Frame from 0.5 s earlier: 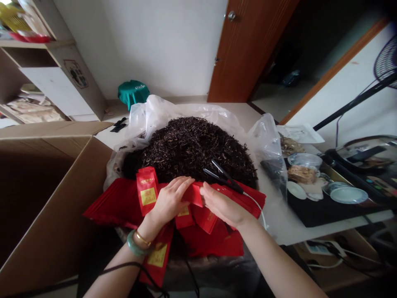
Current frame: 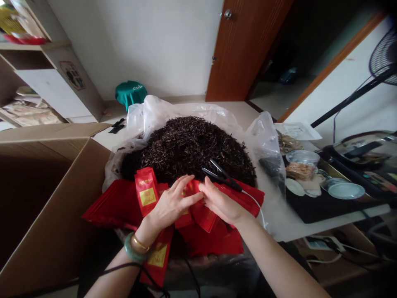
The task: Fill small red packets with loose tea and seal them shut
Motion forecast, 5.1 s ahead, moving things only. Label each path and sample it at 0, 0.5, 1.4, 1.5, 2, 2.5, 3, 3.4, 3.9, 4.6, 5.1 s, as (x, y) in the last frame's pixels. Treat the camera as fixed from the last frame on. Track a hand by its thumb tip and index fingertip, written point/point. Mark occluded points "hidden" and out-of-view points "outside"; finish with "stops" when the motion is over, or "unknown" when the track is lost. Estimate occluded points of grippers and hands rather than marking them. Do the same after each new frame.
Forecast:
red tea packet with gold label: (191, 190) (185, 184) (173, 177) (173, 177) (172, 177) (172, 177) (171, 180) (172, 181) stops
handful of dark tea leaves: hidden hidden hidden hidden (187, 176) (195, 162) (177, 164) (180, 166) (177, 169) (176, 167) (176, 172)
left hand: (189, 199)/(201, 193) (180, 190)/(186, 187) (174, 181)/(172, 177) (175, 181)/(172, 177) (174, 181)/(171, 176) (175, 181)/(172, 175) (176, 182)/(172, 175) (172, 180)/(173, 178) (168, 176)/(172, 177) (168, 176)/(172, 177) (171, 178)/(175, 177)
right hand: (203, 176)/(185, 191) (214, 171)/(194, 178) (188, 192)/(178, 175) (188, 191)/(179, 176) (191, 185)/(182, 179) (194, 170)/(191, 160) (176, 173)/(176, 160) (183, 172)/(175, 162) (181, 171)/(174, 167) (178, 169)/(173, 165) (182, 168)/(176, 173)

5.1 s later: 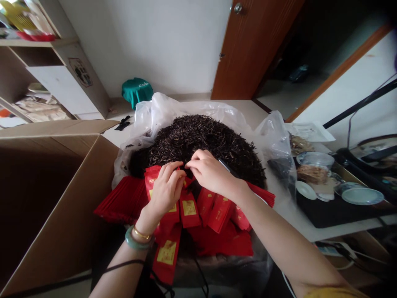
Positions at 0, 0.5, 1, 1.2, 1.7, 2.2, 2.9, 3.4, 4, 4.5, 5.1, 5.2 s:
red tea packet with gold label: (186, 180) (188, 181) (189, 180) (186, 173) (198, 180) (197, 179) (193, 180) (194, 181) (194, 184) (194, 199) (201, 198) (200, 197)
left hand: (182, 176)/(186, 176) (185, 181)/(191, 179) (187, 181)/(191, 176) (192, 185)/(177, 157) (193, 186)/(194, 172) (193, 186)/(193, 171) (194, 186)/(191, 173) (194, 186)/(191, 176) (202, 192)/(187, 175) (196, 183)/(192, 186) (212, 200)/(204, 188) (212, 201)/(205, 187)
right hand: (193, 167)/(187, 172) (196, 174)/(191, 178) (194, 177)/(195, 182) (196, 174)/(197, 179) (195, 183)/(195, 182) (198, 181)/(199, 180) (197, 182)/(196, 180) (195, 182)/(197, 184) (200, 178)/(199, 172) (198, 182)/(198, 183) (200, 181)/(200, 180) (202, 181)/(201, 177)

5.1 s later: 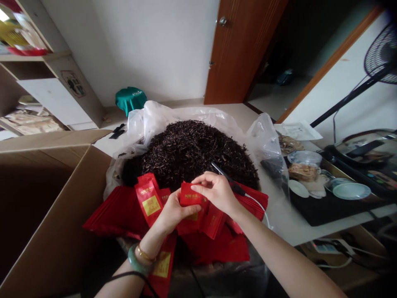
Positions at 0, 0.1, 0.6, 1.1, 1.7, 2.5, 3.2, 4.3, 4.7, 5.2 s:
left hand: (203, 206)/(197, 194) (203, 207)/(197, 193) (202, 210)/(197, 201) (202, 207)/(197, 196) (202, 202)/(197, 195) (200, 199)/(193, 191) (201, 206)/(194, 192) (193, 192)/(190, 195) (203, 201)/(199, 195) (200, 198)/(196, 193)
right hand: (191, 187)/(191, 186) (193, 187)/(192, 183) (195, 197)/(205, 205) (193, 196)/(193, 191) (193, 193)/(198, 194) (192, 188)/(188, 186) (194, 199)/(203, 206) (192, 187)/(190, 190) (196, 181)/(193, 182) (218, 181)/(219, 171)

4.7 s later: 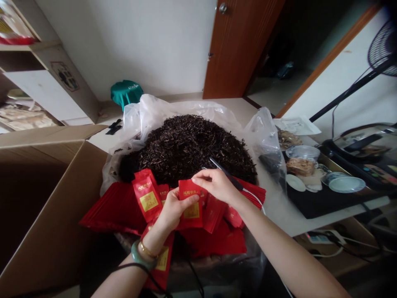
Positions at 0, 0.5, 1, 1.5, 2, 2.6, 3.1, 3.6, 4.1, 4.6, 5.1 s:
red tea packet with gold label: (190, 204) (187, 202) (184, 204) (190, 209) (190, 209) (188, 211) (188, 207) (188, 207) (163, 194) stops
black handheld heat sealer: (224, 173) (219, 170) (218, 165) (201, 191) (199, 190) (199, 186) (195, 175) (204, 172) (215, 166) (225, 174) (225, 174)
left hand: (201, 197)/(197, 191) (197, 194)/(194, 188) (197, 194)/(195, 189) (205, 205)/(202, 197) (204, 203)/(201, 201) (196, 192)/(196, 192) (191, 188)/(187, 193) (184, 183)/(185, 196) (157, 170)/(155, 162) (155, 171)/(155, 164) (158, 172)/(159, 166)
right hand: (194, 177)/(191, 177) (216, 176)/(218, 166) (213, 174)/(210, 155) (199, 202)/(192, 187) (199, 198)/(191, 185) (197, 196)/(192, 185) (192, 190)/(192, 173) (196, 183)/(197, 174) (213, 174)/(216, 160) (198, 201)/(203, 190) (203, 194)/(200, 189)

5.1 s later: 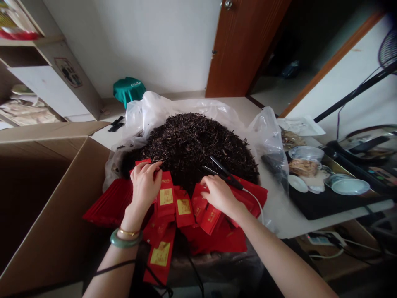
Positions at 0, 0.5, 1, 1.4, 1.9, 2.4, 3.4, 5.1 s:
red tea packet with gold label: (210, 210) (203, 188) (193, 192) (194, 194) (194, 195) (196, 201) (199, 201) (194, 189)
small stack of flat red packets: (211, 217) (209, 193) (196, 196) (197, 197) (198, 198) (206, 206) (204, 210) (204, 210)
left hand: (160, 170)/(161, 163) (181, 178)/(184, 174) (199, 192)/(200, 188) (196, 192)/(197, 194) (195, 193)/(196, 185) (196, 191)/(200, 188) (192, 194)/(194, 198) (189, 200)/(207, 197)
right hand: (204, 192)/(201, 188) (210, 184)/(210, 189) (199, 183)/(201, 159) (200, 182)/(198, 168) (201, 181)/(199, 177) (208, 184)/(212, 190) (195, 214)/(207, 218) (205, 180)/(189, 203)

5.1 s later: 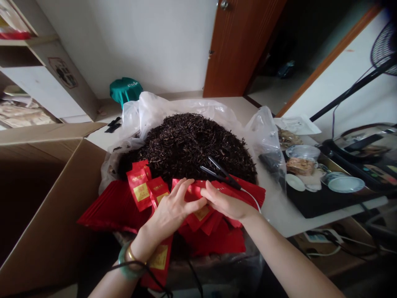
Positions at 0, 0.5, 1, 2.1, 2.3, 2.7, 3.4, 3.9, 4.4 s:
red tea packet with gold label: (191, 190) (183, 183) (174, 176) (173, 179) (173, 179) (172, 180) (172, 181) (175, 180) (175, 181)
handful of dark tea leaves: hidden hidden hidden (182, 156) (176, 162) (176, 169) hidden hidden hidden
pinch of dark tea leaves: hidden hidden hidden hidden hidden hidden hidden (178, 171) (191, 159)
left hand: (187, 202)/(205, 198) (176, 190)/(183, 184) (171, 187)/(172, 178) (170, 187)/(170, 178) (170, 187)/(168, 177) (171, 186)/(169, 175) (171, 186)/(168, 175) (173, 186)/(171, 178) (173, 187)/(172, 178)
right hand: (202, 181)/(186, 205) (203, 166)/(197, 159) (175, 184)/(167, 164) (175, 162)/(175, 155) (168, 170)/(166, 160) (177, 171)/(164, 167) (189, 162)/(177, 159) (177, 179)/(176, 172) (185, 164)/(185, 160)

